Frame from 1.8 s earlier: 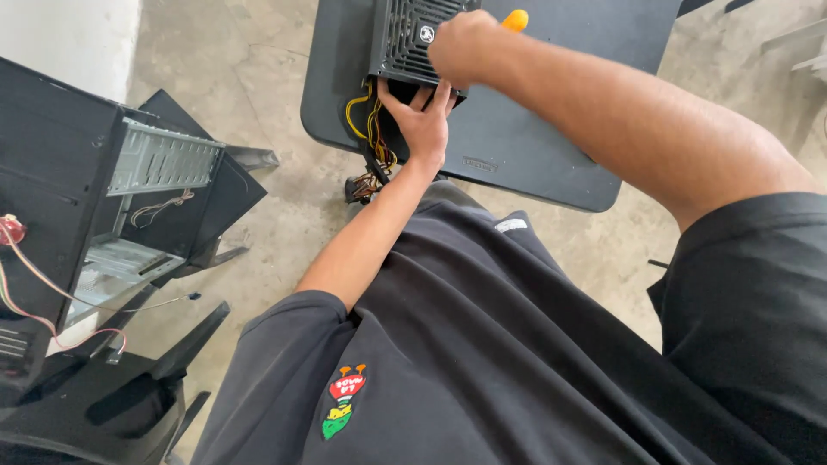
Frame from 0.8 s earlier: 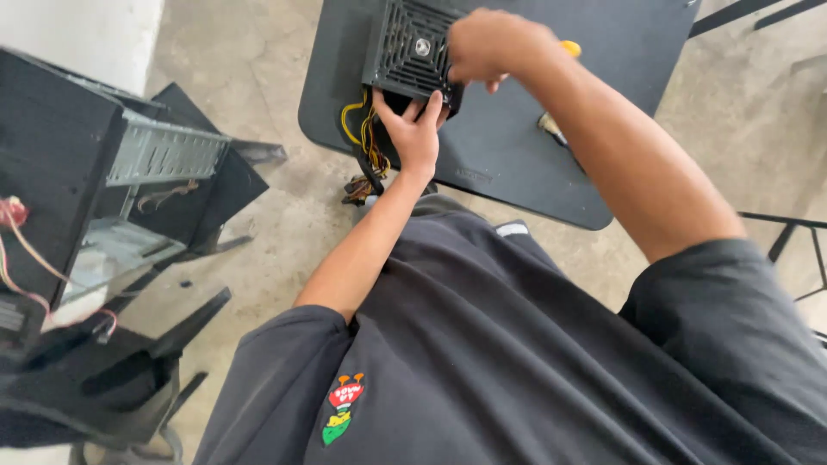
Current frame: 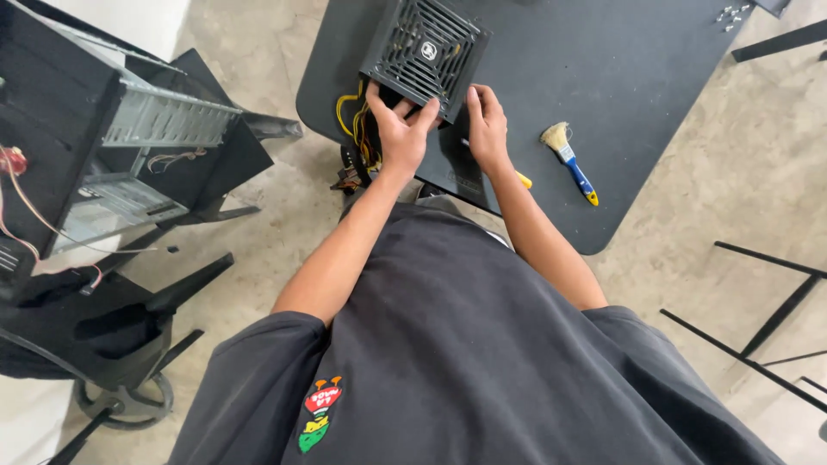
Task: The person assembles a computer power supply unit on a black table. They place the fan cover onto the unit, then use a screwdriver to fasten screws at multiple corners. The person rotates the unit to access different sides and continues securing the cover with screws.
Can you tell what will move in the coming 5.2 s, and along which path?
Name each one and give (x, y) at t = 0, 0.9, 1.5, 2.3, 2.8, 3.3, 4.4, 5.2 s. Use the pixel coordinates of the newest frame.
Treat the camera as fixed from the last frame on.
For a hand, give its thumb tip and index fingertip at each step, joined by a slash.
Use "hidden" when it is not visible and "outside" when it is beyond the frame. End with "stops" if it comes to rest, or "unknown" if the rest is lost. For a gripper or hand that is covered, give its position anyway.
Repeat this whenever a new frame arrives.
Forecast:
black power supply unit with fan grille and cables: (424, 57) (407, 32) (415, 24) (407, 23) (415, 26) (424, 33) (357, 46) (360, 52)
yellow-handled screwdriver: (507, 169) (538, 108) stops
left hand: (434, 102)/(384, 75) (362, 5)/outside (383, 13)/outside (381, 11)/outside (392, 23)/outside (408, 58)/outside (330, 86)/(358, 74) (326, 90)/(356, 86)
right hand: (473, 90)/(466, 95) (463, 64)/(457, 68) (459, 47)/(468, 46) (450, 44)/(448, 43) (458, 54)/(452, 50) (480, 89)/(459, 81) (342, 58)/(387, 2) (326, 61)/(407, 37)

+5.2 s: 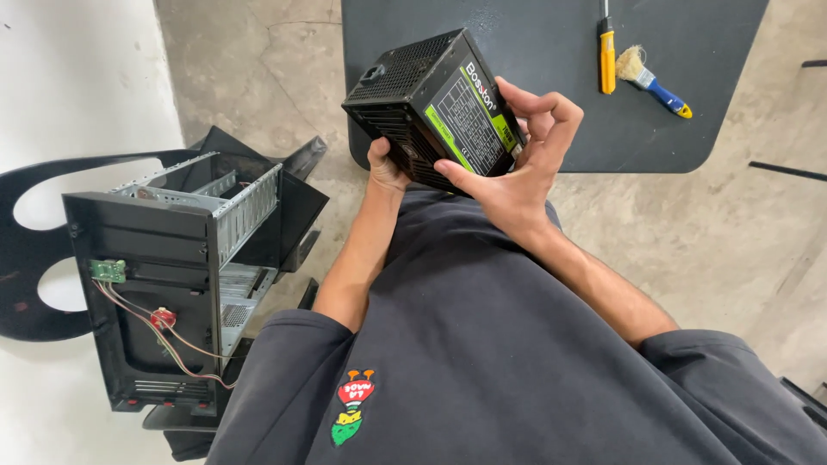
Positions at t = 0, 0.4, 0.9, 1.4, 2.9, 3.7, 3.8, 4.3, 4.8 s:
black power supply unit with fan grille and cables: (435, 111) (444, 91) (476, 74) (475, 74) (474, 84) stops
yellow-handled screwdriver: (607, 43) (607, 43) (607, 43) (607, 43) (542, 30) (515, 73) (518, 77) (514, 62) (484, 44)
small silver screw: hidden hidden hidden hidden outside (449, 30) (450, 41) (441, 46) hidden
left hand: (387, 140)/(411, 119) (410, 87)/(413, 70) (447, 66)/(426, 45) (454, 63)/(410, 38) outside (445, 32)/(449, 28) (447, 43)/(449, 38) (438, 48)/(438, 51) (433, 59)/(434, 60)
right hand: (438, 162)/(527, 112) (496, 91)/(519, 70) (526, 68)/(517, 65) (522, 66)/(515, 56) (581, 47)/(572, 21) (546, 110)/(530, 78) (549, 111)/(530, 84) (534, 83)/(517, 82) (490, 59)/(501, 63)

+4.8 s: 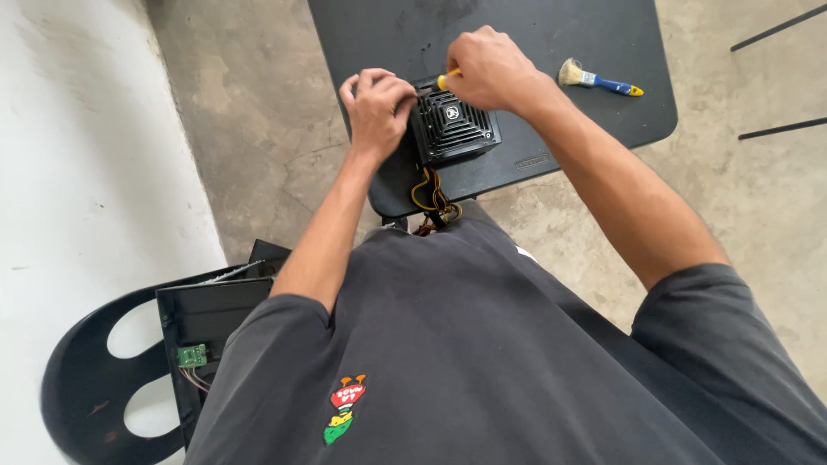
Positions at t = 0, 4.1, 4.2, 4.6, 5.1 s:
yellow-handled screwdriver: (448, 80) hidden (460, 128) hidden hidden
left hand: (415, 101)/(416, 100) (434, 167)/(432, 162) stops

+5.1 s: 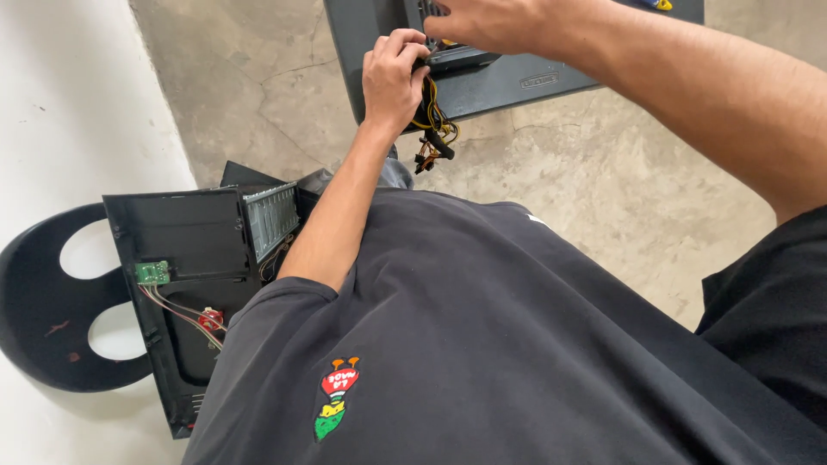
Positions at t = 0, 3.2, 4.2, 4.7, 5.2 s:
left hand: (424, 68)/(424, 57) (427, 50)/(413, 57) (446, 73)/(424, 41) (423, 71)/(416, 45) (423, 55)/(405, 71)

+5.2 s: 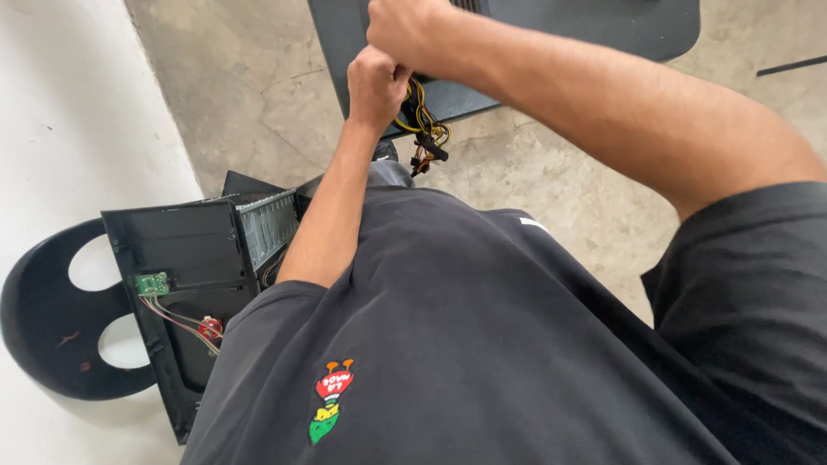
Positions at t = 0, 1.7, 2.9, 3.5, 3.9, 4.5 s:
yellow-handled screwdriver: hidden (488, 3) (532, 220) (534, 210) (533, 205) outside
left hand: (409, 60)/(392, 76) (409, 59)/(407, 65) outside outside outside outside
right hand: (416, 47)/(417, 48) (486, 8)/(501, 23) (531, 220)/(518, 226) (531, 210)/(521, 215) (532, 203)/(522, 209) outside

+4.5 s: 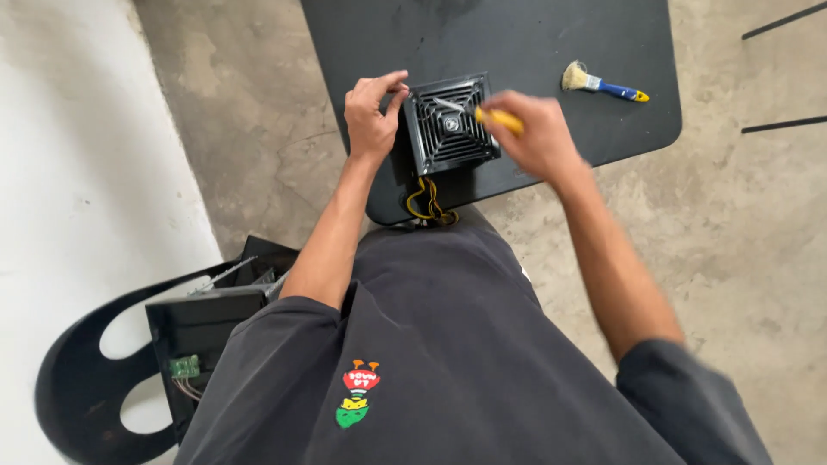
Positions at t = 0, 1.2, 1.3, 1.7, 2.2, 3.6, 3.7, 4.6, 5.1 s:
yellow-handled screwdriver: (485, 115) (437, 71) (432, 69) (419, 76) hidden hidden (419, 74) hidden hidden
left hand: (405, 90)/(406, 75) (409, 84)/(412, 58) (405, 83)/(413, 58) (406, 97)/(410, 63) (414, 85)/(396, 95) (429, 96)/(418, 80) (413, 90)/(413, 82) (429, 100)/(424, 77) (423, 80)/(410, 84)
right hand: (485, 119)/(483, 109) (439, 72)/(436, 66) (441, 69)/(431, 66) (437, 62)/(430, 70) (422, 66)/(421, 69) (428, 65)/(428, 62) (412, 95)/(419, 54) (414, 57)/(420, 65) (410, 89)/(417, 58)

